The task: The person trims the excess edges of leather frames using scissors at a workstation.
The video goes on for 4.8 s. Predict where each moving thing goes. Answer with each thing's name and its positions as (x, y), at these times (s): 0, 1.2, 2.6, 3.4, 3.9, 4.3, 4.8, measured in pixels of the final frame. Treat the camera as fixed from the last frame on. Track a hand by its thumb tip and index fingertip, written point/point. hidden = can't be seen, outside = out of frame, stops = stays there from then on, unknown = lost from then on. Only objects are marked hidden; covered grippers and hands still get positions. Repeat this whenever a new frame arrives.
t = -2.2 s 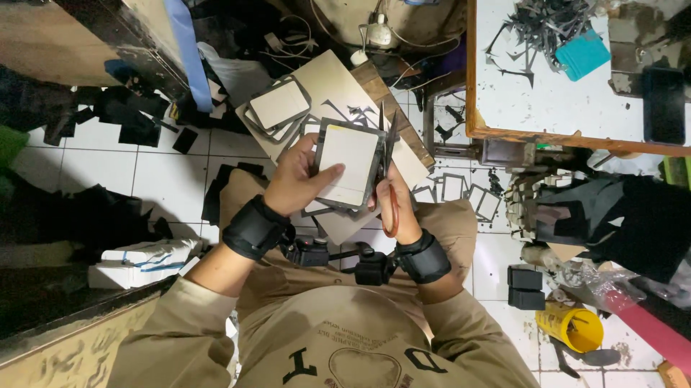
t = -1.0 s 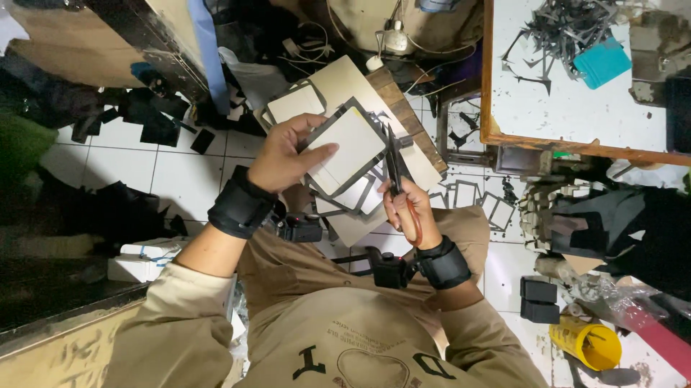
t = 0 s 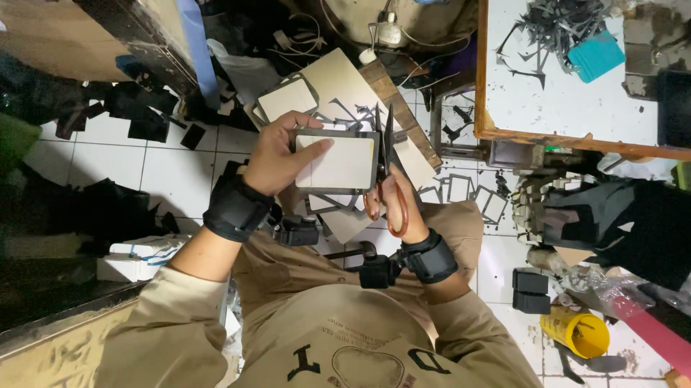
large scissors with reddish-brown handles: (385, 172) (394, 187) (395, 180) (405, 189) (417, 155) (407, 163) (412, 183)
black leather frame with white card: (337, 162) (331, 160) (290, 106) stops
black leather frame with white card: (340, 198) (340, 198) (340, 198) (340, 198) (340, 198) (329, 174) (345, 179)
left hand: (326, 145)/(320, 129) (336, 141)/(337, 125) (335, 129)/(320, 96) (376, 83)/(369, 76) (333, 164)/(316, 153) (333, 180)/(303, 150) (337, 165)/(326, 156)
right hand: (390, 175)/(372, 186) (400, 199)/(378, 197) (391, 184)/(383, 190) (411, 195)/(385, 191) (398, 160)/(399, 162) (390, 171)/(390, 165) (395, 184)/(395, 183)

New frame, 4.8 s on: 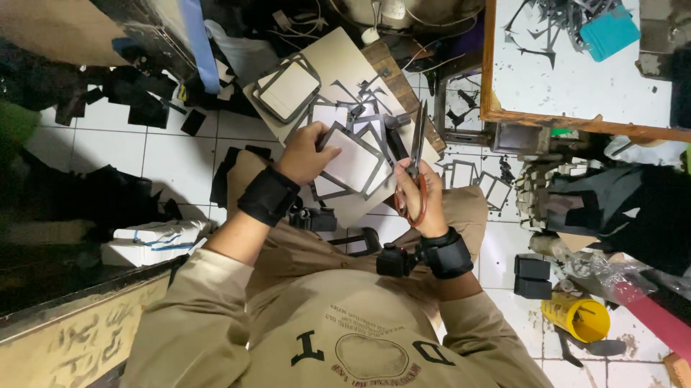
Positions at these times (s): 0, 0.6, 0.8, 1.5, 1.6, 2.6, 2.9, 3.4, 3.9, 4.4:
large scissors with reddish-brown handles: (416, 168) (391, 171) (390, 170) (390, 171) (393, 175) (391, 162) (402, 157) (402, 157) (403, 165) (398, 171)
black leather frame with white card: (350, 158) (349, 161) (347, 155) (346, 161) (349, 164) (355, 121) (375, 131) (375, 130) (360, 119) (352, 114)
left hand: (340, 150)/(328, 142) (335, 152)/(331, 141) (332, 147)/(326, 141) (326, 145)/(330, 140) (328, 147)/(331, 143) (323, 143)/(317, 130) (339, 154)/(333, 141) (342, 155)/(337, 142) (324, 132)/(315, 118) (321, 118)/(314, 101)
right hand: (398, 169)/(398, 168) (380, 176)/(378, 162) (380, 176)/(378, 163) (382, 176)/(383, 179) (387, 174)/(388, 189) (393, 165)/(373, 152) (399, 160)/(387, 140) (394, 161)/(393, 134) (402, 168)/(385, 162) (394, 175)/(378, 171)

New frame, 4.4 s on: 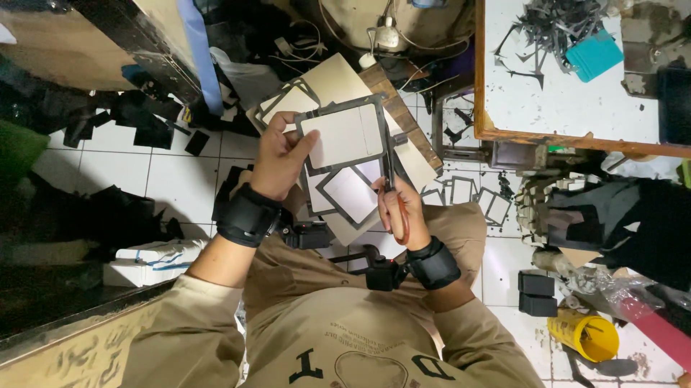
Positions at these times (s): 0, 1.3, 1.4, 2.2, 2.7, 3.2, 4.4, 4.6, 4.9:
large scissors with reddish-brown handles: (392, 185) (388, 188) (388, 187) (388, 183) (387, 187) (382, 188) (385, 163) (379, 169) (380, 168)
black leather frame with white card: (341, 135) (344, 152) (344, 152) (341, 163) (332, 155) (327, 136) (335, 147) stops
left hand: (316, 136)/(308, 121) (331, 155)/(329, 136) (331, 154)/(328, 136) (326, 159)/(326, 138) (320, 147)/(316, 135) (321, 131)/(298, 104) (334, 153)/(317, 112) stops
right hand: (388, 189)/(372, 186) (385, 191)/(369, 185) (384, 191)/(369, 187) (393, 193)/(369, 182) (387, 193)/(369, 192) (379, 195)/(364, 195) (368, 169)/(370, 169) stops

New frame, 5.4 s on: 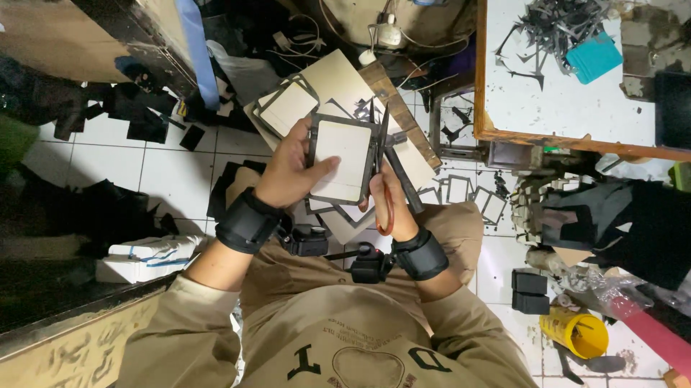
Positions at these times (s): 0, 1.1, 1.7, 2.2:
large scissors with reddish-brown handles: (379, 167) (381, 179) (380, 183) (382, 186)
black leather frame with white card: (341, 160) (323, 143) (327, 169) (328, 176)
left hand: (337, 161)/(331, 122) (315, 139)/(310, 111) (329, 158)/(337, 137) (331, 166)/(340, 145)
right hand: (375, 174)/(363, 158) (382, 185)/(365, 188) (381, 185)/(365, 191) (383, 193)/(366, 185)

